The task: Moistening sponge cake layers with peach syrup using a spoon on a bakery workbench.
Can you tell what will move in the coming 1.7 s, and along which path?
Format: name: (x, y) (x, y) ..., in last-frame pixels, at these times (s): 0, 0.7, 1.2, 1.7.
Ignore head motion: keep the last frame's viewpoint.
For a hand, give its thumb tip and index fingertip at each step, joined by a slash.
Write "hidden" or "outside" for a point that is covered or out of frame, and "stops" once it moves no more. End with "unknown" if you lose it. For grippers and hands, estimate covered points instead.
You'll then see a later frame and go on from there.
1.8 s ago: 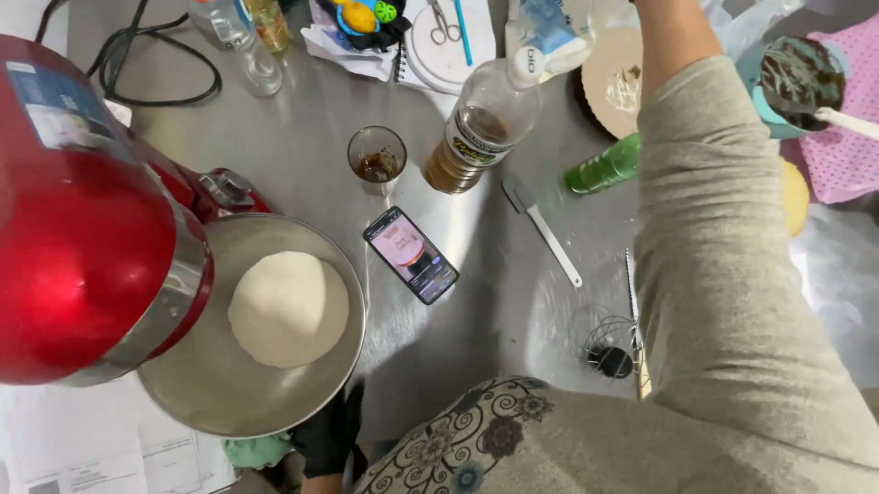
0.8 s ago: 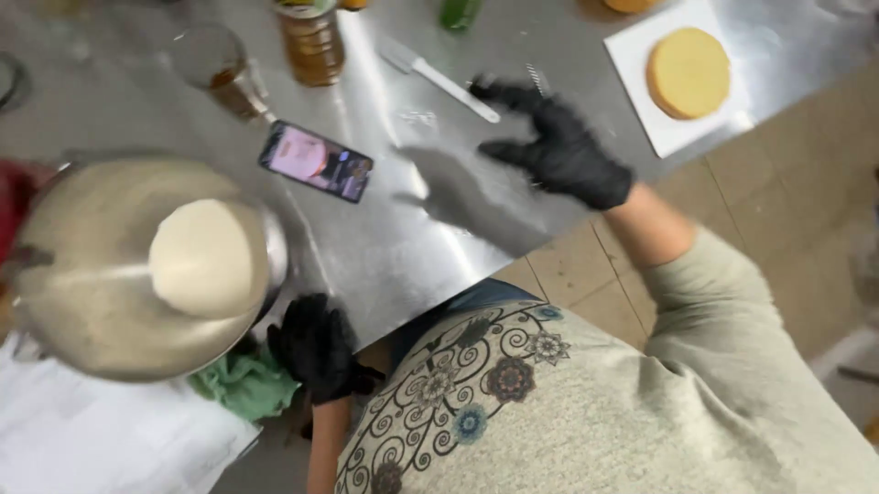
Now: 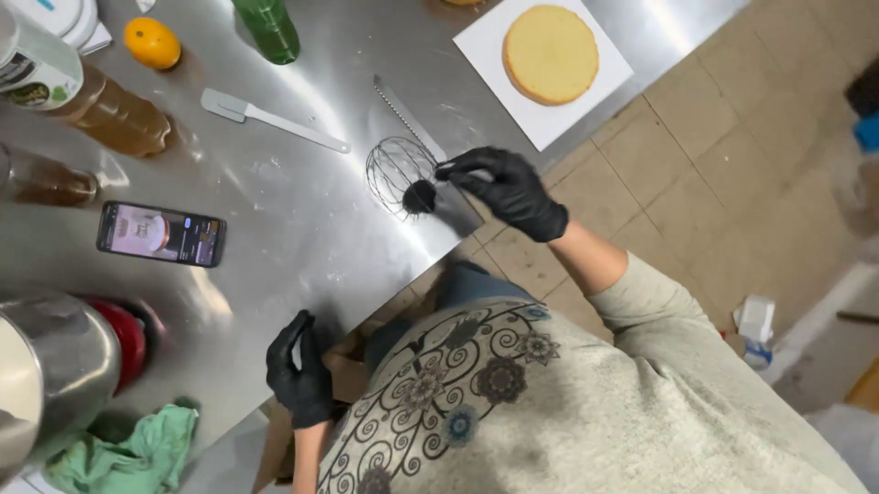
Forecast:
wire whisk attachment: (404, 178) (409, 171) (330, 193) outside
left hand: (310, 331)/(302, 316) (414, 196)/(376, 192) (336, 229)/(319, 218) (20, 469)/outside
right hand: (455, 178)/(445, 168) (477, 182)/(457, 176) (409, 214)/(383, 184) outside

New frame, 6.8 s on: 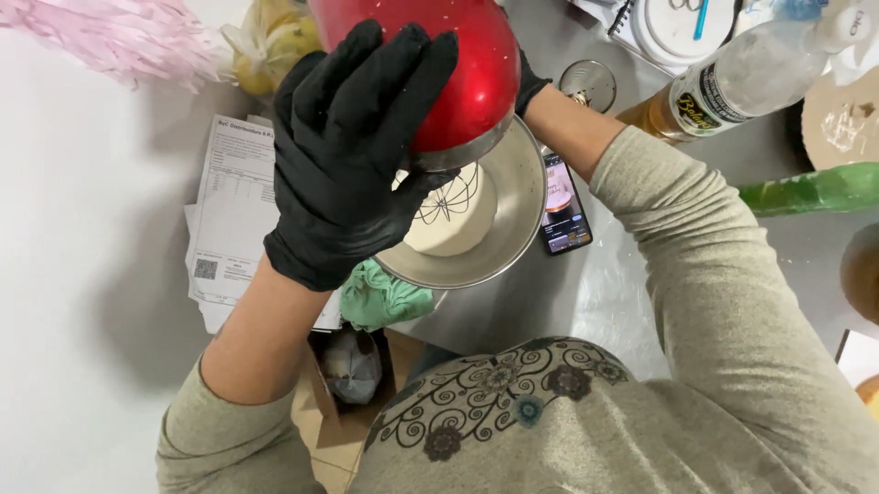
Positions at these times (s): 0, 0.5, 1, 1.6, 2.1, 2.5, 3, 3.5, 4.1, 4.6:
red stand mixer: (439, 69) (439, 75) (426, 116) (408, 82) stops
left hand: (439, 163)/(439, 59) (456, 165)/(450, 92) (447, 226)/(482, 205) (399, 301)/(388, 284) (428, 288)/(422, 282) (430, 285)/(427, 276) (438, 288)/(433, 273) (473, 326)/(472, 318) (715, 479)/(732, 478) (800, 477)/(824, 472)

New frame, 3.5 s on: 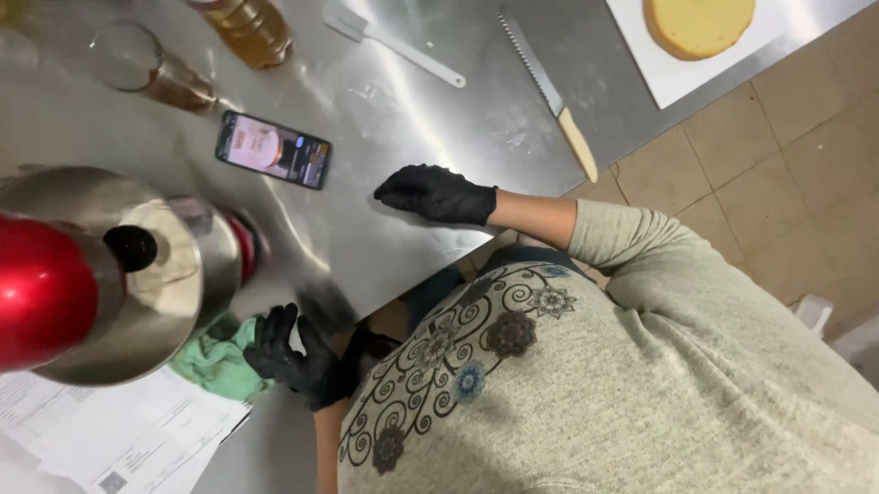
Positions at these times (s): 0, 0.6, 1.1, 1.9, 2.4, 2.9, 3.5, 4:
left hand: (299, 316)/(290, 312) (580, 217)/(587, 204) (636, 145)/(643, 123) (685, 19)/outside (663, 67)/(646, 57) (640, 78)/(626, 69) (646, 77)/(635, 69) (668, 43)/(657, 34)
right hand: (386, 202)/(382, 193) (708, 129)/(707, 101) (723, 109)/(729, 86) outside outside outside outside outside

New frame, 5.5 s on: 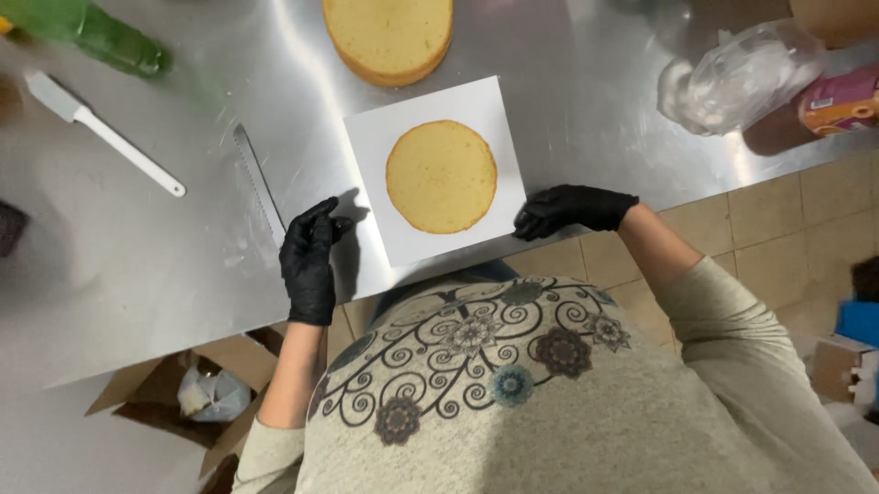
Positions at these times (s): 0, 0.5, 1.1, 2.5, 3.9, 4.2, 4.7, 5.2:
open can of peaches: (841, 104) (841, 104) (841, 104) (841, 104) (841, 104) (841, 104) (841, 104) outside
left hand: (325, 220)/(330, 205) (331, 216)/(338, 199) (400, 196)/(408, 183) (454, 240)/(444, 213) (320, 269)/(315, 252) (356, 264)/(360, 247) (475, 199)/(447, 147) (466, 187)/(434, 133)
right hand: (537, 205)/(518, 211) (610, 113)/(605, 100) (599, 146)/(604, 131) (553, 162)/(545, 141) (487, 214)/(498, 180) (520, 218)/(541, 185) (731, 171)/(790, 150) (845, 118)/outside

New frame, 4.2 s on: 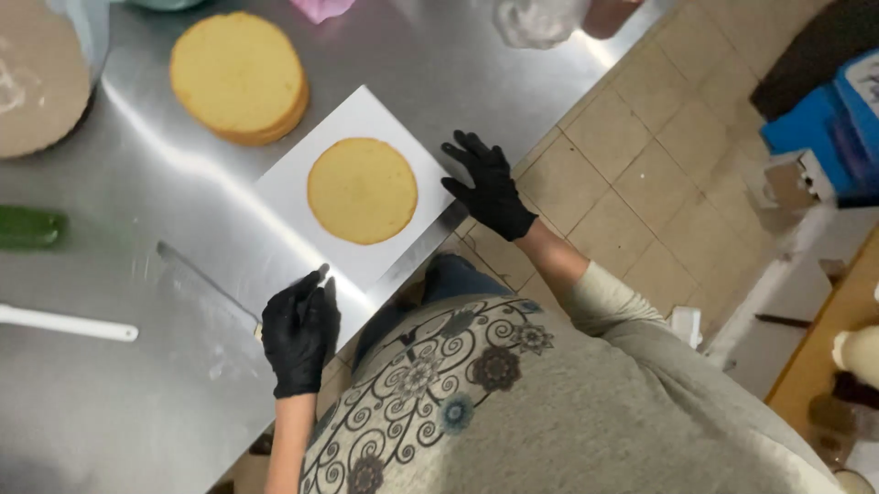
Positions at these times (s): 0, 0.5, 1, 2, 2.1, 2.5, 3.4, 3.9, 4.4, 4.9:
open can of peaches: outside outside outside outside (520, 36) (342, 173) (158, 220) stops
left hand: (322, 292)/(316, 275) (399, 189)/(349, 157) (388, 185)/(333, 154) (381, 175)/(317, 158) (384, 191)/(322, 180) (300, 314)/(263, 309) (173, 344)/(137, 333) (169, 310)/(139, 294) (154, 320)/(146, 313) (193, 330)/(218, 337)
right hand: (445, 183)/(446, 146) (588, 57)/(618, 15) outside (604, 19)/outside (551, 60)/(564, 27) (387, 182)/(380, 160) (193, 241)/(181, 226) (248, 224)/(217, 176) (266, 252)/(248, 231) (263, 258)/(266, 266)

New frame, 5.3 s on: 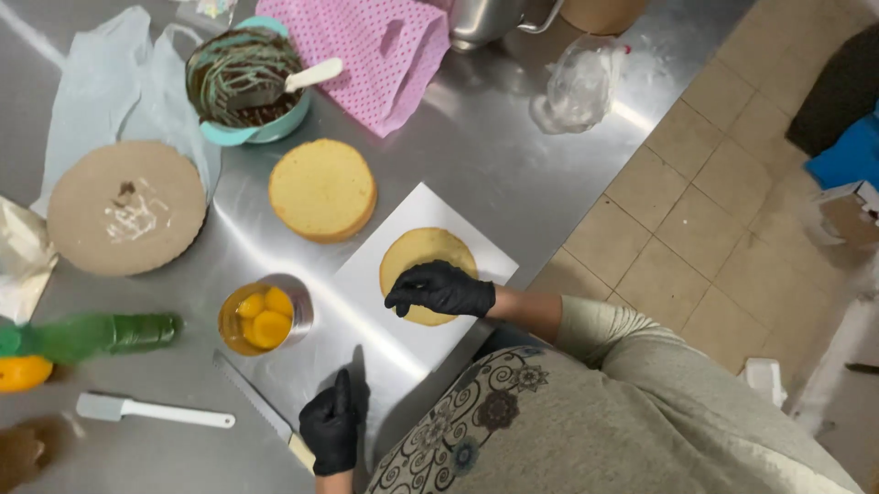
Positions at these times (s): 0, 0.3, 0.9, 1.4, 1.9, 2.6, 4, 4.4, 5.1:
steel mixing bowl holding a brush and plastic: (492, 16) (492, 16) outside outside stops
left hand: (344, 378)/(351, 399) (399, 317)/(415, 346) (512, 195)/(529, 214) (497, 204)/(515, 219) (479, 213)/(497, 226) (511, 180)/(523, 195) (533, 170)/(541, 183) (547, 150)/(551, 165) (595, 15)/outside
right hand: (396, 301)/(392, 305) (493, 168)/(484, 171) (540, 1)/outside outside outside outside/(480, 4) outside outside outside

